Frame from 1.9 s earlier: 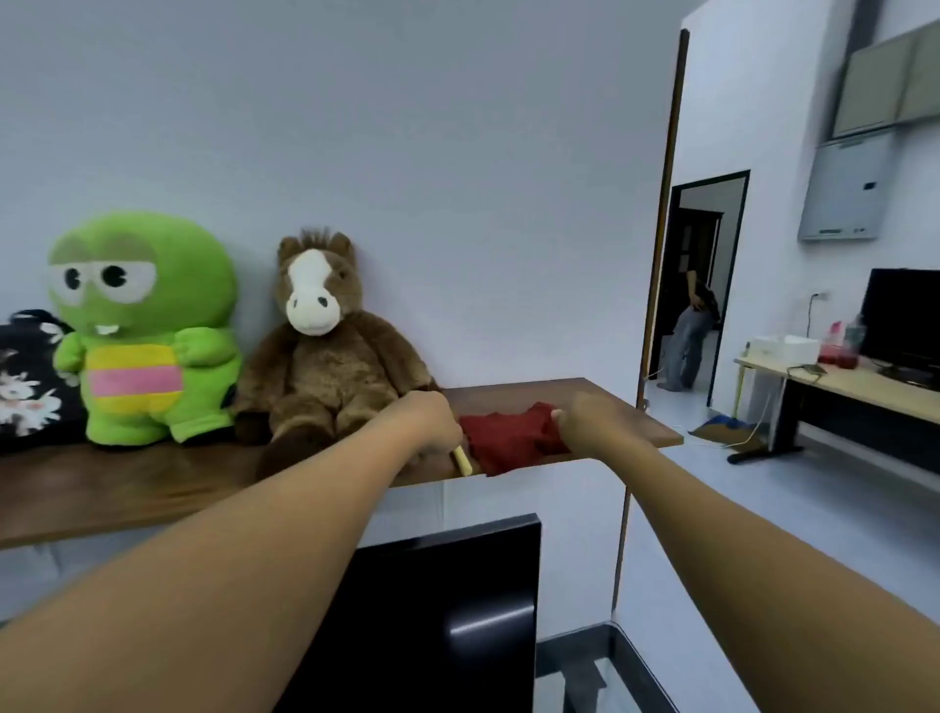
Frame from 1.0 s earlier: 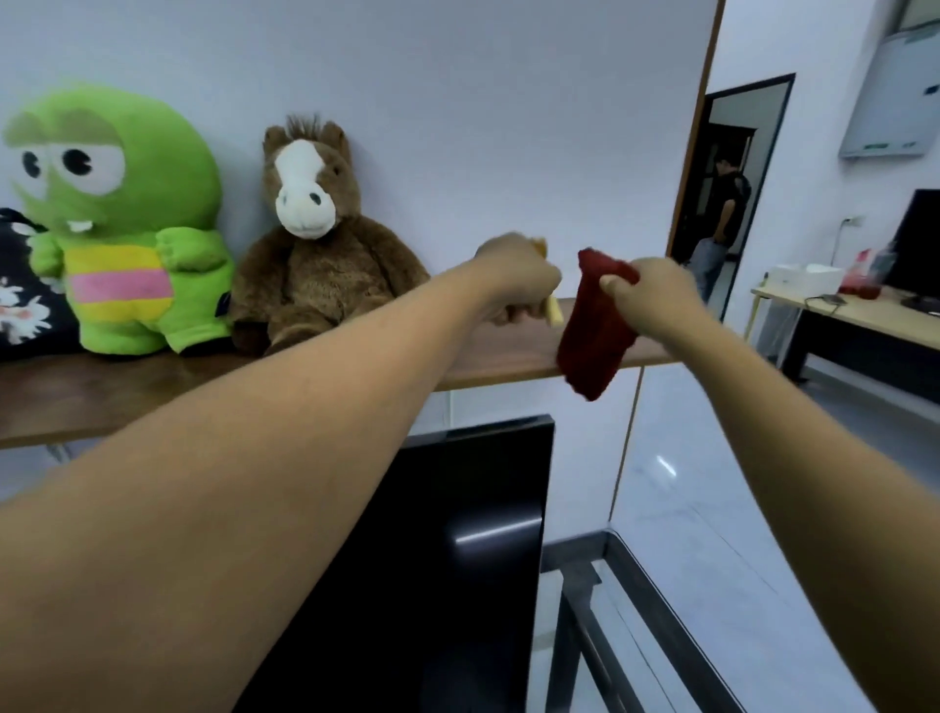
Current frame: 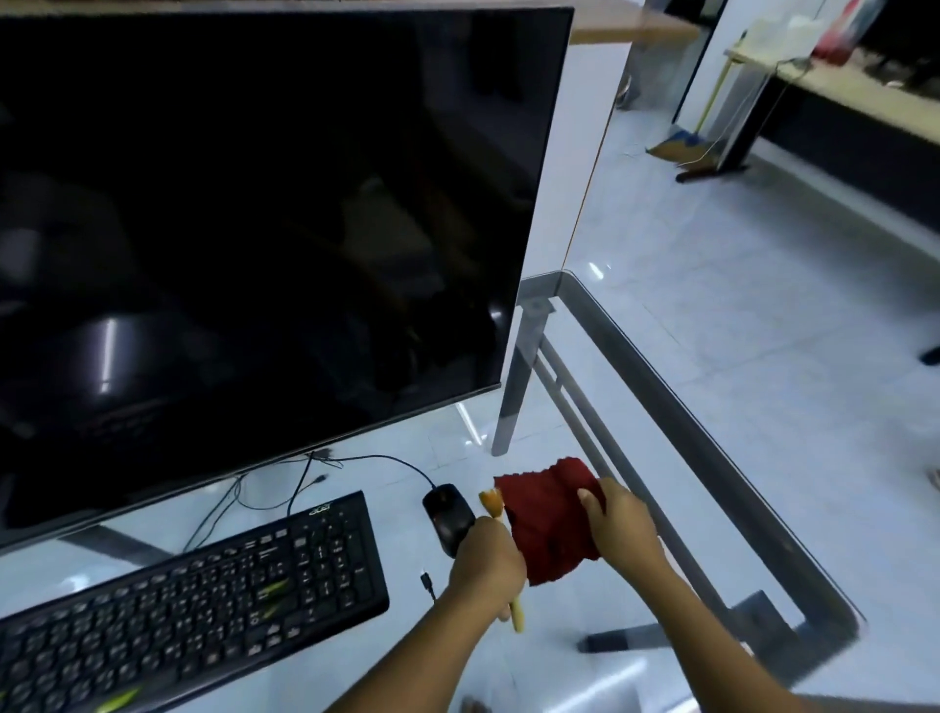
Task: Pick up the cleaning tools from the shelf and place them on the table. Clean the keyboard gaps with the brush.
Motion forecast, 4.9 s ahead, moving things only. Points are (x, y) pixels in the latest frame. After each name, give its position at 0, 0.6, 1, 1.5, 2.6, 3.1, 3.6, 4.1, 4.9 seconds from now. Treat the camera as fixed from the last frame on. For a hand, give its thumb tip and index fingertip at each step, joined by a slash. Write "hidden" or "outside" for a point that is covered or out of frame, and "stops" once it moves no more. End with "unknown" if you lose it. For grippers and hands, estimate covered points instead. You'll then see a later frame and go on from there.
small wooden-handled brush: (505, 559) (512, 547) (512, 547) (512, 547) (459, 496) (105, 564) (14, 659) outside outside
dark red cloth: (552, 517) (582, 520) (594, 501) stops
left hand: (505, 553)/(496, 548) (451, 503)/(436, 513) (162, 583)/(144, 538) (65, 676)/(32, 621) (230, 585)/(213, 526) (35, 712)/(2, 618) outside outside outside
right hand: (583, 487)/(589, 502) (517, 472)/(527, 438) (276, 514)/(290, 466) (281, 568)/(295, 528) (463, 508)/(467, 504) (99, 568)/(139, 520) (2, 646)/outside outside outside

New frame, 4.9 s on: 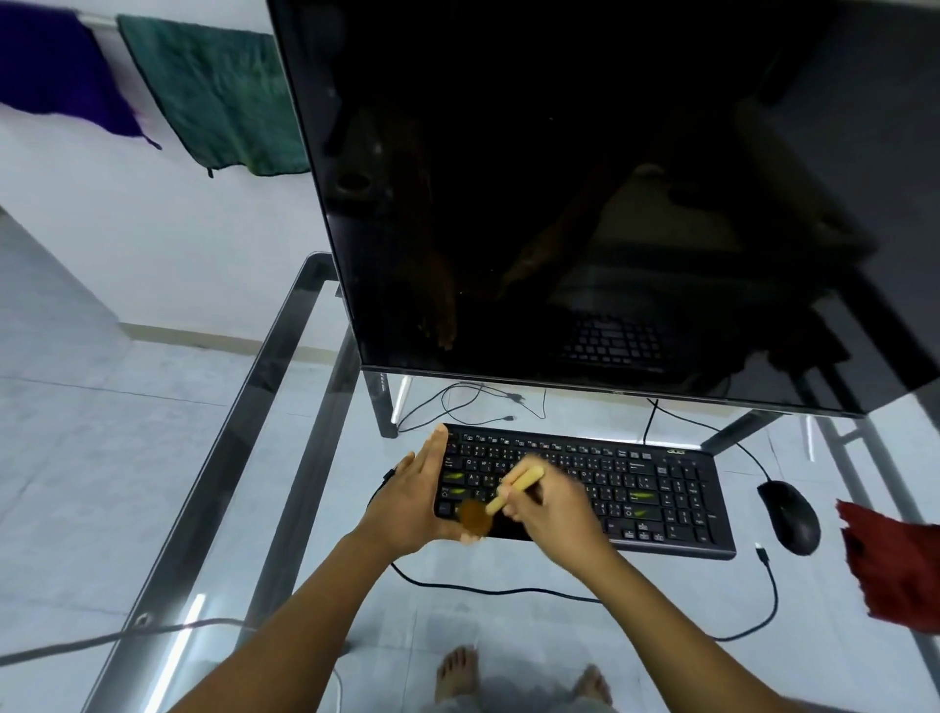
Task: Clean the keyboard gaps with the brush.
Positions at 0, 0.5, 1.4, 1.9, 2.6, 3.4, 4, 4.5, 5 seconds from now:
small wooden-handled brush: (501, 498) (523, 452) (506, 469) (507, 486) (518, 423) (511, 485) (520, 417) (515, 417) (549, 446)
right hand: (505, 485)/(506, 493) (529, 436)/(528, 445) (517, 456)/(516, 460) (505, 458)/(511, 468) (521, 416)/(519, 424) (514, 461)/(516, 471) (516, 413)/(512, 421) (516, 410)/(511, 417) (546, 443)/(541, 451)

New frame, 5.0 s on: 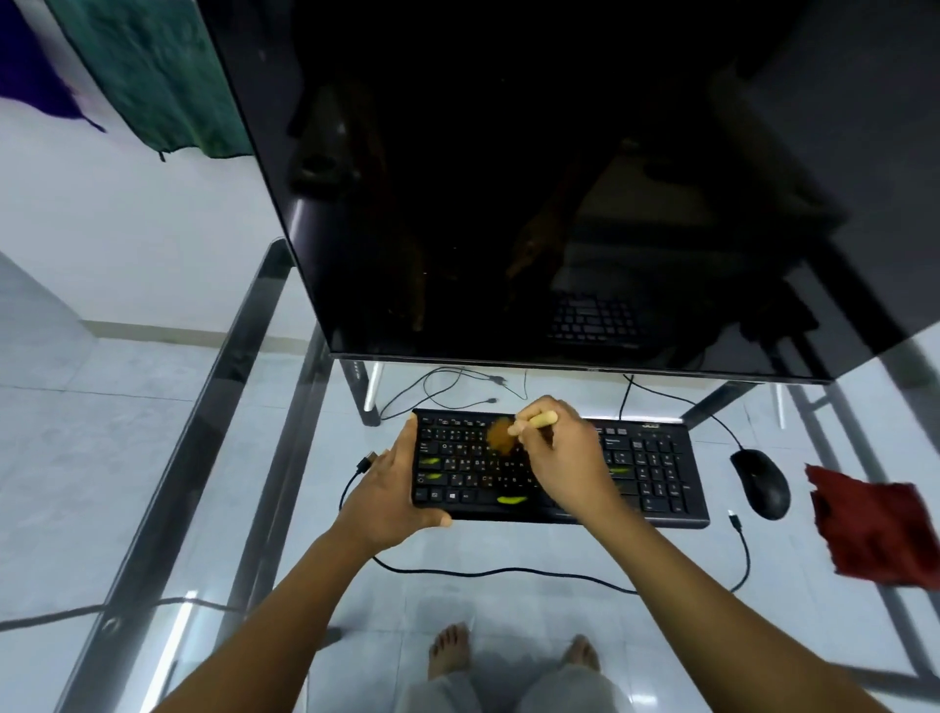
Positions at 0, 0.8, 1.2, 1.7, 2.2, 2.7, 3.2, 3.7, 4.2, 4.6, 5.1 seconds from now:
small wooden-handled brush: (521, 426) (566, 408) (576, 438) (613, 432) (616, 463) (591, 412) (640, 417) (712, 426) (734, 439) (715, 480) (735, 498)
left hand: (455, 523)/(416, 410) (516, 501)/(490, 394) (511, 511)/(487, 403) (511, 512)/(487, 402) (512, 512)/(488, 401) (513, 512)/(490, 403) (552, 508)/(535, 404) (603, 520)/(595, 415) (622, 523)/(612, 417) stops
right hand: (519, 423)/(514, 431) (574, 407)/(565, 411) (581, 433)/(578, 437) (615, 429)/(610, 434) (617, 438)/(619, 453) (596, 404)/(590, 410) (644, 419)/(639, 419) (719, 426)/(711, 423) (739, 441)/(735, 441) (725, 461)/(725, 473) (744, 477)/(743, 490)

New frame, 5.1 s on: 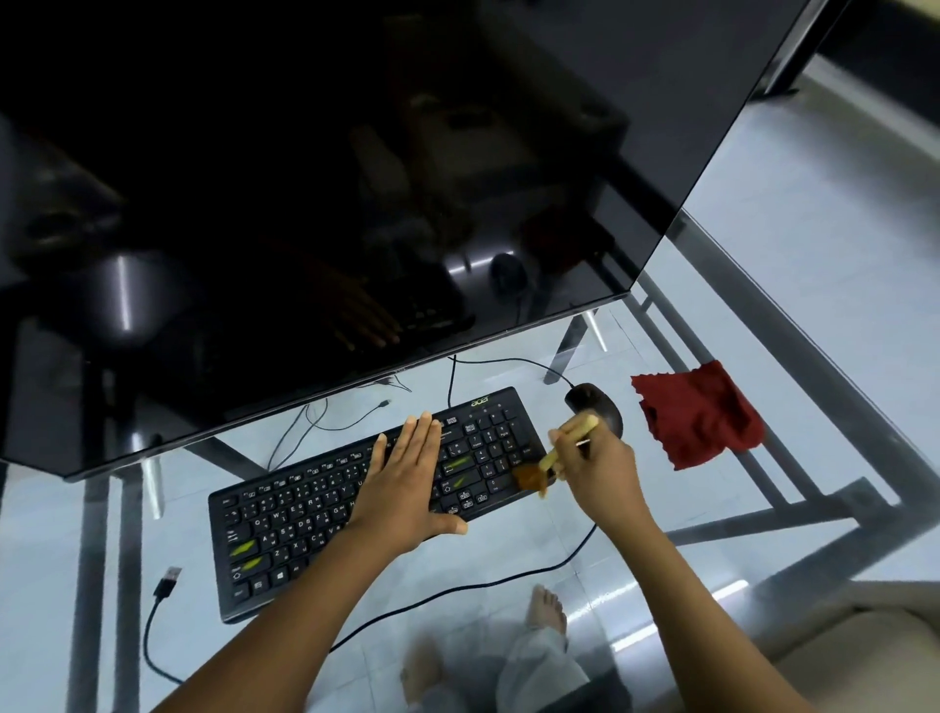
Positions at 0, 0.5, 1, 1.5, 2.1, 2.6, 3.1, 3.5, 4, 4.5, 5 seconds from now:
small wooden-handled brush: (555, 454) (523, 423) (502, 399) (529, 436) (546, 428) (534, 443) (552, 392) (436, 442) (408, 489) (350, 479) (296, 522)
left hand: (471, 519)/(432, 414) (472, 515)/(424, 415) (458, 515)/(411, 416) (457, 514)/(411, 415) (454, 511)/(409, 413) (448, 521)/(407, 417) (447, 519)/(404, 417) (406, 524)/(349, 427) (391, 549)/(339, 439) (309, 566)/(219, 480) (289, 595)/(201, 505)
right hand: (556, 430)/(560, 442) (525, 398)/(527, 411) (511, 390)/(507, 398) (535, 428)/(532, 435) (548, 414)/(550, 425) (533, 420)/(535, 439) (555, 387)/(553, 393) (440, 418)/(437, 428) (397, 459)/(403, 467) (360, 445)/(356, 457) (310, 507)/(301, 516)

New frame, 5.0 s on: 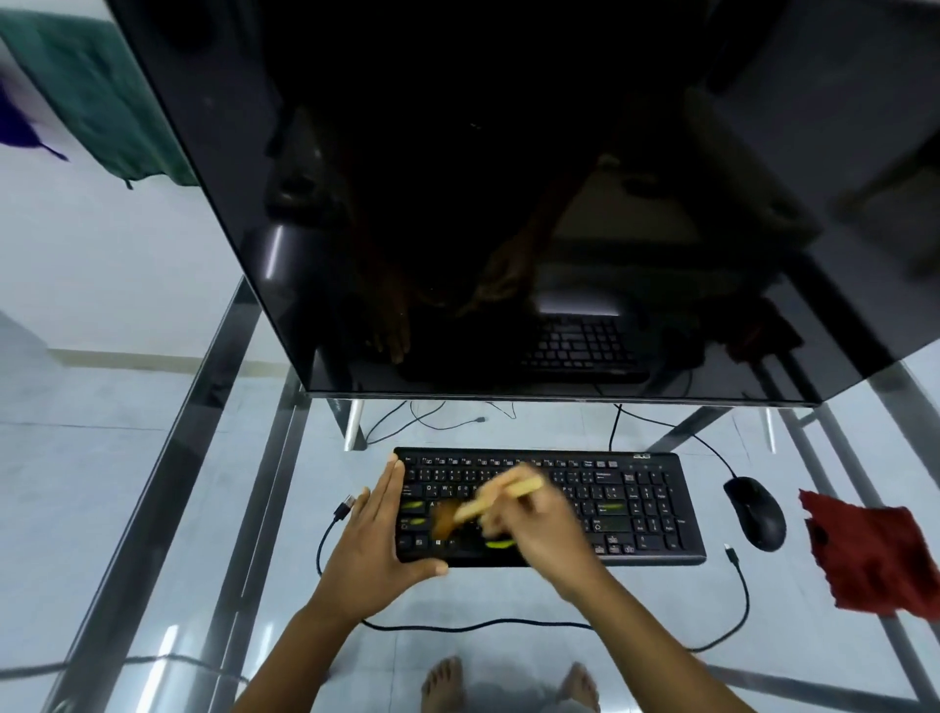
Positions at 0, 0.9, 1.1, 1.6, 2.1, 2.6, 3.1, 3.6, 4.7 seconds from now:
small wooden-handled brush: (483, 503) (502, 504) (489, 460) (432, 435) (437, 434) (471, 463) (489, 517) (498, 480) (472, 458)
left hand: (455, 564)/(401, 455) (441, 570)/(392, 455) (440, 561)/(389, 463) (437, 561)/(378, 477) (435, 561)/(380, 480) (434, 560)/(381, 480) (435, 561)/(384, 478) (436, 560)/(387, 479) (443, 557)/(392, 472)
right hand: (498, 495)/(489, 499) (514, 473)/(509, 481) (498, 443)/(495, 449) (432, 423)/(430, 431) (440, 424)/(440, 432) (478, 458)/(471, 464) (499, 508)/(494, 512) (503, 469)/(496, 474) (484, 448)/(476, 449)

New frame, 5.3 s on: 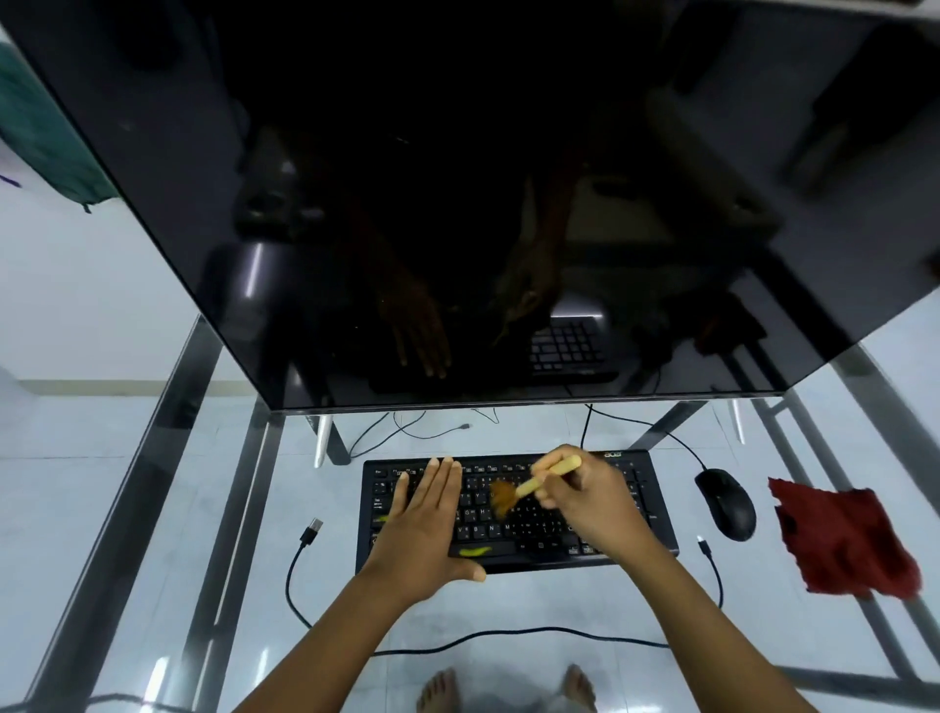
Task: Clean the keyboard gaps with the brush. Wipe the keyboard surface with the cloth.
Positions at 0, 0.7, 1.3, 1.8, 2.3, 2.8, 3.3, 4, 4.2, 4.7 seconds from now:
small wooden-handled brush: (533, 484) (555, 477) (612, 461) (653, 493) (717, 503) (818, 515) (771, 533) (776, 541) stops
dark red cloth: (842, 540) (842, 540) (842, 540) (842, 540) (842, 540) (842, 540) (842, 540) (818, 499) (740, 467) (623, 504)
left hand: (490, 563)/(452, 454) (495, 555)/(460, 450) (552, 551)/(521, 460) (588, 557)/(555, 463) (602, 549)/(557, 459) (753, 520)/(705, 448) (790, 521)/(744, 456) (741, 512)/(706, 447) (674, 516)/(627, 438) (578, 563)/(531, 447)
right hand: (549, 472)/(538, 475) (567, 472)/(562, 473) (629, 453)/(621, 453) (676, 485)/(669, 486) (740, 505)/(736, 499) (838, 539)/(848, 544) (785, 557)/(797, 547) (834, 486)/(807, 463) (765, 453)/(740, 439) (600, 505)/(593, 496)

